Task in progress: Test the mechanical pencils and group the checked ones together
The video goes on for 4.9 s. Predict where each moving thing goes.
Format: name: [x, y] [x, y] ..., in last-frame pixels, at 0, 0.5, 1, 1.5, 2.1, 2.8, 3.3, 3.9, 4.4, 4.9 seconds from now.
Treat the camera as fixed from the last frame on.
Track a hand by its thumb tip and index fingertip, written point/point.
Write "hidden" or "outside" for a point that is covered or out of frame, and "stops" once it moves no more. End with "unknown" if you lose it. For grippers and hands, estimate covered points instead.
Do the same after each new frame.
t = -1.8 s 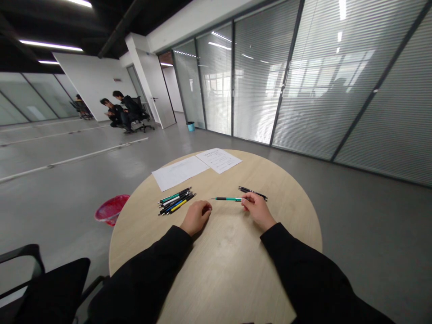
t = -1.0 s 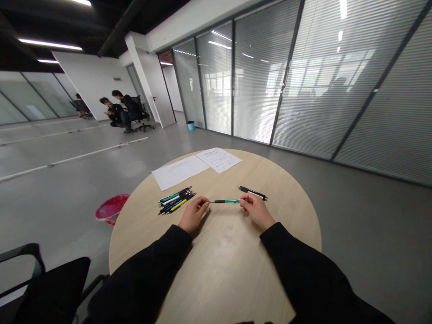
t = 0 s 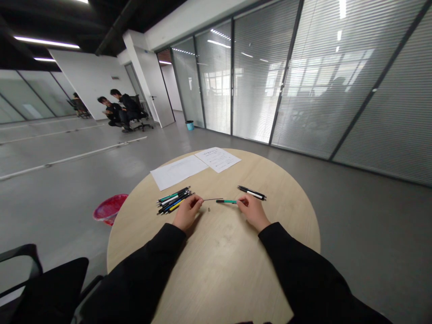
green mechanical pencil with black grip: [228, 202] [225, 202] [225, 202] [225, 202] [225, 202] [225, 202] [225, 202] [226, 203] [230, 196] [234, 191]
thin dark refill tube: [213, 199] [219, 206] [220, 206] [225, 204] [222, 207] [221, 207] [221, 207] [221, 207] [221, 207] [225, 210]
left hand: [203, 200]/[202, 205] [210, 205]/[208, 210] [210, 206]/[208, 210] [207, 207]/[206, 209] [211, 216]/[211, 216] [210, 213]/[210, 213] [203, 206]/[205, 206] [202, 206]/[204, 206] [206, 205]/[211, 204] [221, 208]/[220, 212]
right hand: [238, 202]/[238, 204] [236, 204]/[238, 208] [232, 208]/[232, 209] [237, 206]/[237, 209] [233, 211]/[233, 213] [233, 210]/[233, 213] [235, 208]/[235, 211] [239, 205]/[239, 208] [242, 203]/[242, 204] [245, 200]/[243, 200]

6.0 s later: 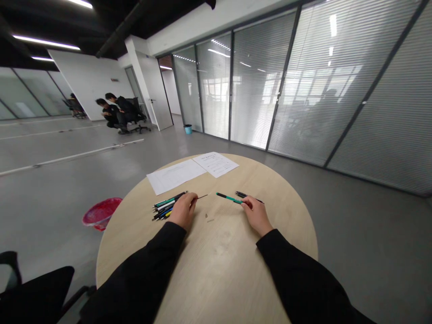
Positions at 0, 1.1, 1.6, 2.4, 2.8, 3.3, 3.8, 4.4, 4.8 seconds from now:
green mechanical pencil with black grip: [230, 198] [222, 207] [223, 205] [221, 207] [221, 208] [221, 207] stops
thin dark refill tube: [201, 197] [205, 206] [206, 202] hidden hidden hidden hidden hidden hidden
tiny metal spring: [210, 220] hidden hidden hidden hidden hidden hidden hidden [206, 201]
left hand: [196, 200]/[198, 201] [206, 206]/[207, 207] [204, 204]/[204, 203] [207, 206]/[205, 209] [208, 206]/[205, 207] [209, 208]/[207, 206] [211, 218]/[210, 222] [209, 212]/[211, 215] [204, 204]/[202, 204]
right hand: [243, 204]/[241, 205] [237, 211]/[232, 208] [237, 209]/[232, 209] [236, 210]/[231, 210] [235, 214]/[231, 213] [233, 214]/[229, 214] [234, 212]/[231, 213] stops

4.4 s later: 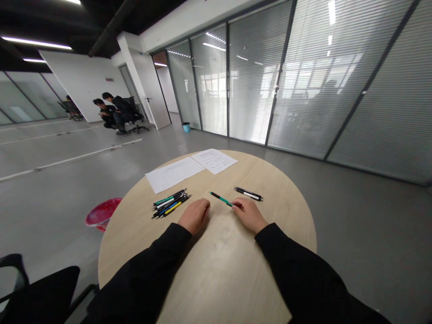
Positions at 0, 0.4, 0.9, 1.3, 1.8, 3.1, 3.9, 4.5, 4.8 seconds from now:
small metal cone tip: [205, 212] [205, 212] [205, 212] [205, 212] [205, 212] [205, 212] [203, 205] [202, 201] [200, 200]
left hand: [209, 209]/[210, 212] [203, 201]/[202, 201] [203, 200]/[201, 200] [203, 200]/[202, 200] [206, 203]/[205, 203] [208, 205]/[205, 205] [209, 209]/[203, 214] [203, 201]/[199, 210] [200, 196]/[197, 206]

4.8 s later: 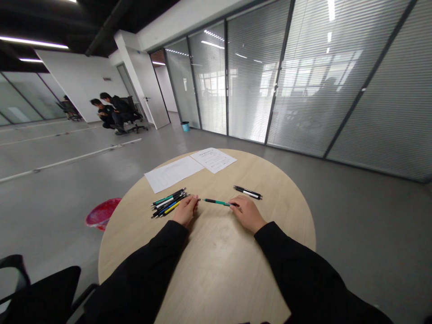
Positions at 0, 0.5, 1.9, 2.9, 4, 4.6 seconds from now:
left hand: [199, 196]/[196, 205] [201, 196]/[198, 207] [203, 197]/[199, 208] [205, 200]/[201, 207] [203, 198]/[199, 212] [208, 204]/[203, 205]

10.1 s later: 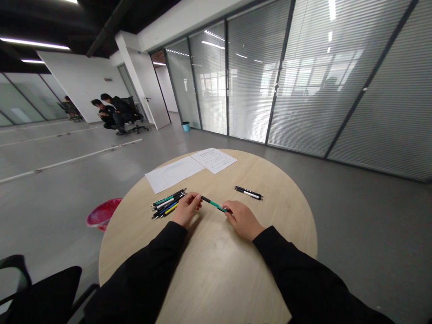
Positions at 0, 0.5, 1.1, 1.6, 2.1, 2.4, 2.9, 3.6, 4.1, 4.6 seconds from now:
green mechanical pencil with black grip: [215, 204] [213, 207] [215, 209] [214, 208] [214, 209] [214, 209] [213, 209] [216, 204] [226, 202] [244, 197]
small metal cone tip: [200, 196] [208, 191] [214, 194] [209, 192] [211, 193] [211, 193] [209, 193] [200, 200] [210, 200] [230, 192]
left hand: [202, 196]/[201, 200] [211, 198]/[211, 197] [215, 202]/[216, 201] [212, 200]/[214, 201] [213, 201]/[214, 201] [213, 201]/[214, 201] [212, 200]/[213, 201] [207, 201]/[204, 203] [212, 208]/[209, 207] [212, 210]/[211, 209]
right hand: [227, 213]/[222, 211] [217, 222]/[214, 225] [219, 225]/[217, 228] [220, 226]/[217, 230] [219, 227]/[217, 231] [219, 226]/[216, 229] [219, 227]/[215, 229] [230, 211]/[226, 206] [240, 206]/[238, 205] [255, 203]/[255, 203]

